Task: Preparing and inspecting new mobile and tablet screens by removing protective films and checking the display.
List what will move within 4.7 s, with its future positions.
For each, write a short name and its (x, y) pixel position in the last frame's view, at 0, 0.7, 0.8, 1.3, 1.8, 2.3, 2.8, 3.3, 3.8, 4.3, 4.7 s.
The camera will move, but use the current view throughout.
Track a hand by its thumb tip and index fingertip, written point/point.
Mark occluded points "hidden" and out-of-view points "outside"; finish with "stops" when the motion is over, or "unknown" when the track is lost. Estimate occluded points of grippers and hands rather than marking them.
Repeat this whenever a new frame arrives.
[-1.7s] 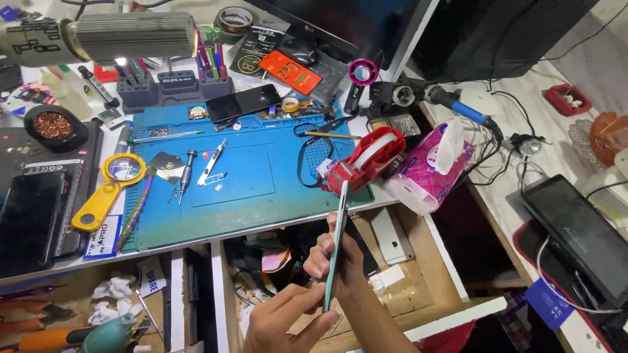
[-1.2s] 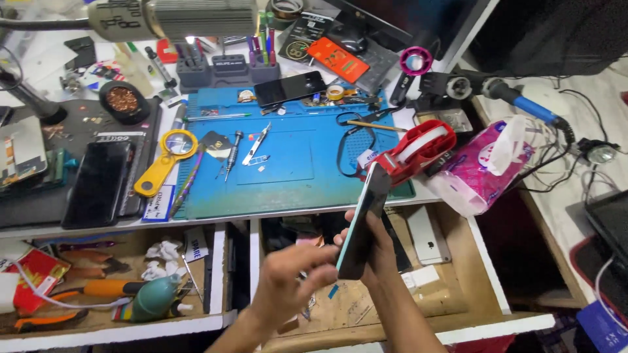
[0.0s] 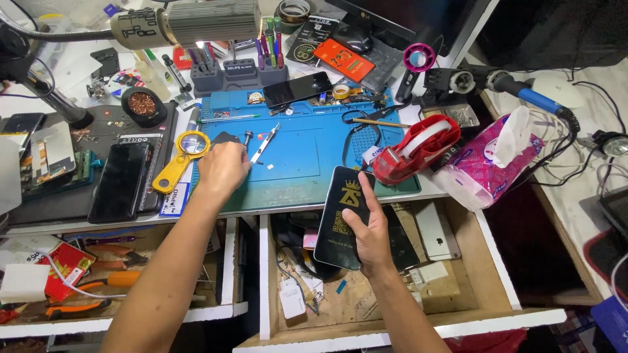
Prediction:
mint-green phone with gold-logo screen film: (344, 218) (345, 218) (345, 219) (345, 218) (350, 220) (344, 219) (343, 219) (344, 219) (342, 220) (336, 227) (333, 227)
tiny SIM card: (270, 167) (270, 167) (270, 167) (270, 167) (270, 167) (270, 167) (271, 166) (287, 178) (306, 193) (332, 214) (327, 214)
left hand: (244, 163)/(245, 167) (252, 171)/(250, 171) (250, 176)/(250, 175) (248, 175)/(253, 172) (241, 187)/(254, 171) (232, 181)/(244, 155) (270, 167)/(271, 164) (269, 166)/(268, 166) (275, 167)/(276, 165) (321, 213)/(322, 219) (312, 216)/(319, 221)
right hand: (339, 216)/(361, 175) (343, 217)/(362, 176) (344, 217)/(363, 176) (343, 216)/(362, 175) (351, 213)/(363, 176) (341, 217)/(361, 178) (341, 217)/(359, 178) (339, 218)/(355, 180) (333, 221)/(337, 192) (336, 216)/(328, 222) (329, 218)/(327, 222)

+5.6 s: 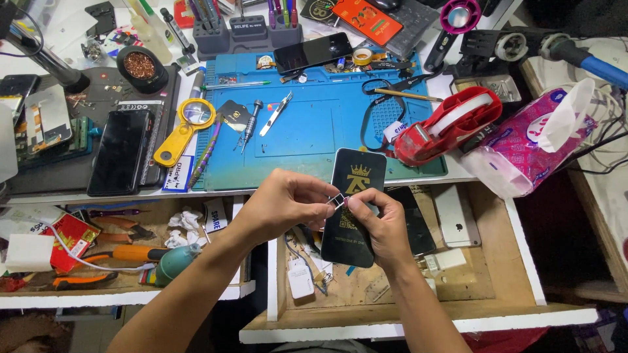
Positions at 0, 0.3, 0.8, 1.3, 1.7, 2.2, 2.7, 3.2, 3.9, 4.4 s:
small SIM tray: (337, 201) (341, 204) (337, 205) (317, 189) (346, 194) (355, 193) (349, 194) stops
tiny SIM card: (346, 200) (351, 200) (351, 199) (349, 199) (355, 193) (358, 194) (353, 193) (346, 197) (348, 192) (345, 198)
left hand: (330, 215)/(338, 195) (333, 216)/(338, 197) (327, 216)/(333, 201) (332, 197)/(331, 187) (342, 199)/(349, 186) (348, 196)/(355, 186) (344, 198)/(352, 191) (334, 203)/(339, 188) (343, 194)/(344, 190) (340, 186)/(348, 178)
right hand: (344, 204)/(344, 206) (349, 200)/(349, 204) (353, 198)/(354, 205) (350, 199)/(350, 204) (355, 198)/(355, 201) (350, 199)/(352, 206) (346, 198)/(349, 197) (338, 203)/(342, 209) stops

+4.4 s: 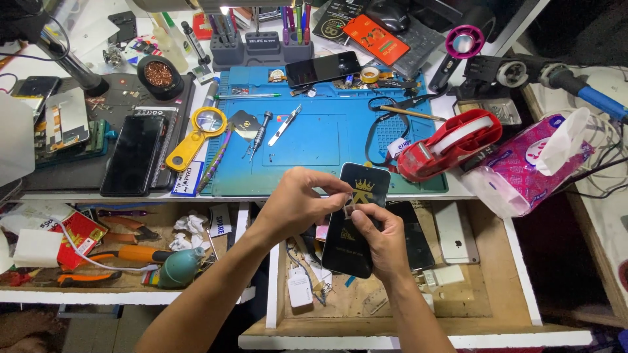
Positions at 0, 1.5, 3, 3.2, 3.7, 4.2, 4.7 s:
mint-green phone with gold-logo screen film: (356, 221) (363, 221) (355, 237) (356, 238) (360, 240) (367, 239) (374, 205)
small SIM tray: (348, 207) (328, 184) (321, 194) (316, 197) (326, 194) hidden hidden
tiny SIM card: (349, 209) (330, 184) hidden hidden hidden hidden hidden
left hand: (345, 198)/(353, 190) (327, 181)/(325, 190) (325, 191)/(318, 203) (314, 174)/(322, 180) (325, 204)/(352, 162) (344, 189)/(354, 154) (345, 220)/(347, 193)
right hand: (345, 212)/(344, 215) (375, 206)/(359, 207) (362, 221)/(356, 239) (365, 219)/(359, 236) (374, 217)/(364, 237) (385, 212)/(375, 232) (395, 209)/(389, 189)

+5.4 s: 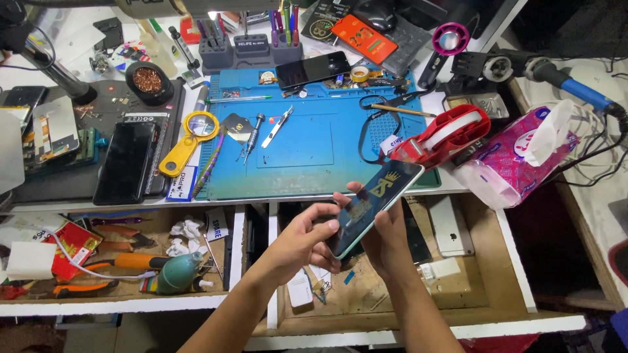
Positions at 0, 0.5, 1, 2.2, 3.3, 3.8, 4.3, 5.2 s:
mint-green phone with gold-logo screen film: (374, 209) (385, 204) (389, 209) (384, 220) (393, 213) (330, 214) stops
left hand: (337, 224)/(342, 217) (348, 252)/(345, 229) (353, 265)/(357, 260) (373, 90)/(379, 75) (388, 90)/(392, 89) (312, 188)/(332, 172) (291, 185)/(356, 178) (282, 165)/(362, 172)
right hand: (382, 215)/(372, 177) (392, 209)/(386, 175) (401, 225)/(376, 185) (414, 200)/(359, 178) (424, 212)/(360, 182) (340, 234)/(328, 216) stops

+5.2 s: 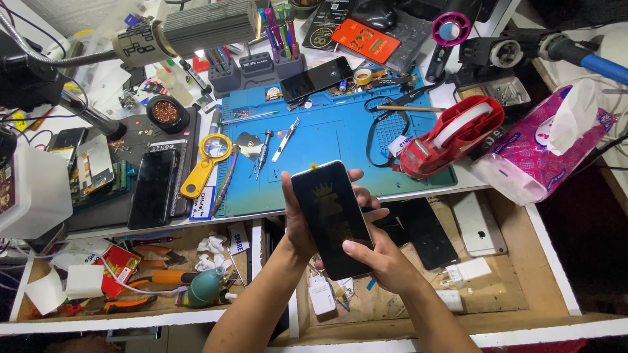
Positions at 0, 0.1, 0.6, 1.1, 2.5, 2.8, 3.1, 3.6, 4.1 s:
mint-green phone with gold-logo screen film: (334, 221) (336, 220) (337, 220) (350, 222) (336, 218) stops
left hand: (280, 177)/(360, 176) (282, 177)/(361, 174) (281, 177)/(362, 170) (319, 217)/(342, 148) (287, 173)/(363, 168) (285, 174)/(365, 159) (287, 172)/(359, 153) (287, 171)/(355, 147) (287, 171)/(349, 147)
right hand: (345, 243)/(332, 220) (347, 243)/(333, 223) (348, 242)/(333, 219) (367, 242)/(343, 217) (346, 241)/(336, 216) stops

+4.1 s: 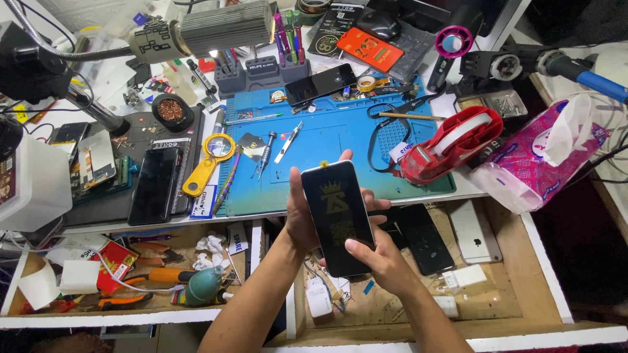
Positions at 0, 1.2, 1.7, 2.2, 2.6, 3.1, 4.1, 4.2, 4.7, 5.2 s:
mint-green phone with gold-logo screen film: (339, 219) (357, 201) (357, 200) (357, 199) (357, 201) (354, 200) (347, 202) (347, 202) (336, 212) (336, 211)
left hand: (292, 173)/(352, 152) (367, 207)/(343, 147) (368, 205)/(344, 145) (367, 205)/(345, 146) (370, 206)/(343, 146) (367, 204)/(343, 148) (363, 210)/(328, 150) (360, 208)/(328, 152) (339, 212)/(314, 172) (336, 210)/(316, 174)
right hand: (347, 242)/(335, 221) (360, 232)/(372, 203) (361, 229)/(372, 204) (358, 228)/(368, 204) (357, 227)/(366, 205) (354, 227)/(362, 200) (354, 238)/(354, 217) (354, 238)/(354, 211) (344, 239)/(344, 208) (346, 249)/(343, 212)

